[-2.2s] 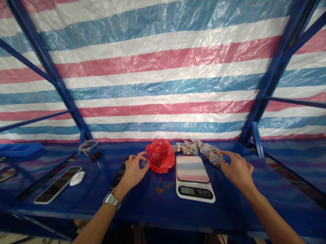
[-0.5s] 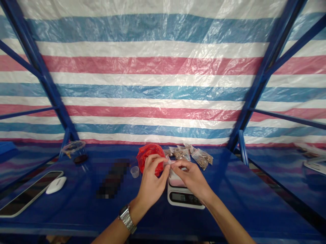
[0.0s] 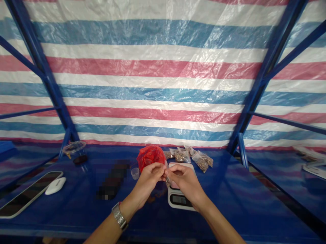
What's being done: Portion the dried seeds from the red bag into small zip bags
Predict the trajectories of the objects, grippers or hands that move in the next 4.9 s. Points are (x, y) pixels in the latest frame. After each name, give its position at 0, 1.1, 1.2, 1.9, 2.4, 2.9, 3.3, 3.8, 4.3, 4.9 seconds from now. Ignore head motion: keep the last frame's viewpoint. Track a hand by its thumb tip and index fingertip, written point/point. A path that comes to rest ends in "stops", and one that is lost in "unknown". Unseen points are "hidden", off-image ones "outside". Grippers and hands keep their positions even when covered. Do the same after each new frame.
red plastic bag of seeds: (151, 157) (148, 157) (149, 156) (149, 172) (150, 168) (145, 162) (150, 165) (149, 160) (149, 161) (152, 160)
small clear zip bag: (168, 176) (168, 155) (164, 153) (160, 170) (162, 160) (157, 165) (159, 164) (154, 156) (158, 158) (171, 148)
left hand: (168, 165)/(168, 170) (155, 179)/(160, 168) (155, 179)/(163, 172) (144, 178)/(146, 190) (134, 173)/(142, 178) (149, 183)/(156, 171) (162, 185)/(161, 185) (154, 174)/(155, 177) (155, 183)/(157, 179) (155, 179)/(158, 170)
right hand: (165, 170)/(165, 175) (166, 153)/(172, 147) (164, 155)/(166, 146) (162, 173)/(157, 162) (166, 162)/(165, 158) (159, 167)/(157, 163) (165, 163)/(161, 159) (160, 154)/(155, 155) (157, 154)/(160, 156) (175, 147)/(175, 145)

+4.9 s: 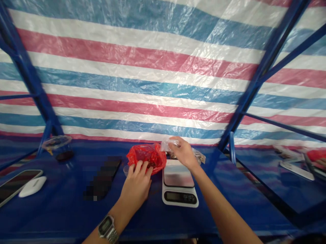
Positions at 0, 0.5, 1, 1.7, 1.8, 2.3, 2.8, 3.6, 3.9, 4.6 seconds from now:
small clear zip bag: (168, 145) (207, 176) stops
small clear zip bag: (194, 160) (194, 160) (192, 155) (179, 185) (180, 180) (178, 180) (182, 180) (157, 151) (150, 152) (152, 153)
left hand: (150, 177)/(153, 167) (162, 180)/(165, 169) (173, 183)/(175, 178) (179, 180)/(173, 189) (180, 180)/(175, 188) (183, 182)/(175, 187) (185, 182)/(180, 190) (144, 154)/(142, 151) (150, 160)/(144, 149) (151, 159)/(149, 148)
right hand: (171, 145)/(171, 142) (202, 163)/(204, 157) (192, 157)/(188, 154) (187, 189)/(179, 188) (183, 187)/(180, 187) (179, 186)/(178, 193) (187, 179)/(187, 186) (157, 150)/(162, 144) (151, 156)/(152, 151) (155, 154)/(152, 150)

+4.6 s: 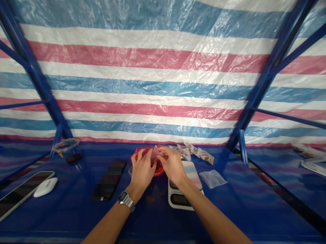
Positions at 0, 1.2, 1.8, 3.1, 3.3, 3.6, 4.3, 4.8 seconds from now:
red plastic bag of seeds: (149, 160) (153, 159) (153, 159) (153, 159) (153, 159) (149, 160) (151, 162) (150, 151)
small clear zip bag: (156, 154) (207, 169) stops
left hand: (155, 160)/(153, 149) (153, 175)/(157, 162) (149, 182)/(153, 169) (151, 180)/(156, 171) (148, 176)/(153, 165) (130, 162)/(130, 150) (137, 172)/(131, 150) (135, 148)/(136, 137)
right hand: (160, 155)/(157, 151) (218, 165)/(211, 162) (213, 188)/(207, 183) (204, 178)/(202, 179) (173, 162)/(171, 163) (161, 156)/(160, 146) (168, 154)/(164, 148) (171, 149)/(167, 144)

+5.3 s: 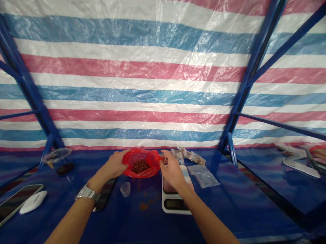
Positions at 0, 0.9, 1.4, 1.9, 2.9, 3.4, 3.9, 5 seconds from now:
small clear zip bag: (178, 157) (176, 162) (160, 186) (142, 175) (137, 160) (136, 159) (173, 153) (205, 182)
left hand: (130, 164)/(133, 152) (163, 176)/(166, 176) (161, 179)/(159, 187) (138, 162)/(137, 170) (144, 165)/(140, 152) (139, 163)/(140, 155) (132, 160)/(129, 145) (132, 159)/(132, 149)
right hand: (163, 159)/(161, 151) (174, 163)/(175, 166) (160, 182)/(162, 188) (154, 170)/(154, 168) (146, 155)/(141, 152) (145, 155)/(139, 153) (173, 147)/(172, 143) (193, 160)/(190, 159)

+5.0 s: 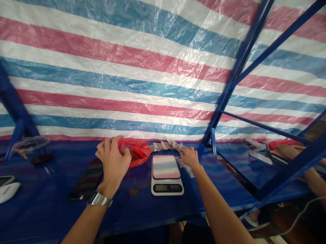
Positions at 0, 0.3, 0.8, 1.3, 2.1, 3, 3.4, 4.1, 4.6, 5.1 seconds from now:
small clear zip bag: (177, 146) (181, 147) (158, 157) (160, 161) (158, 163) (139, 146) (134, 149) (133, 149) (136, 147) (186, 159)
left hand: (123, 147)/(123, 137) (133, 149)/(136, 144) (161, 154)/(159, 158) (165, 164)/(159, 167) (161, 161)/(157, 164) (129, 150)/(126, 139) (132, 154)/(132, 143) (133, 154)/(133, 146) (134, 153)/(135, 140) (134, 148)/(132, 134)
right hand: (180, 151)/(178, 150) (183, 146)/(180, 143) (162, 161)/(155, 160) (160, 158)/(157, 162) (156, 159)/(155, 163) (140, 147)/(145, 141) (134, 152)/(135, 143) (140, 148)/(136, 142) (147, 146)/(145, 141) (195, 156)/(194, 150)

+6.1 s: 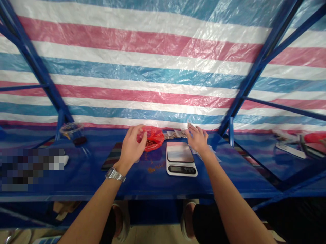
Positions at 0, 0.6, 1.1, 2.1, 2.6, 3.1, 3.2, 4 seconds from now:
small clear zip bag: (182, 134) (161, 137) (163, 147) (167, 139) (150, 131) (147, 134) (147, 134) (151, 130)
left hand: (146, 132)/(147, 127) (161, 135)/(159, 140) (162, 137)/(158, 144) (161, 131)/(159, 136) (146, 136)/(144, 125) (148, 139)/(148, 134) (147, 139)/(148, 133) (147, 134)/(148, 127)
right hand: (185, 132)/(184, 128) (163, 149)/(158, 143) (168, 145)/(162, 147) (173, 134)/(173, 141) (155, 135)/(155, 131) (152, 135)/(148, 133) (152, 134)/(148, 131) (158, 132)/(156, 129)

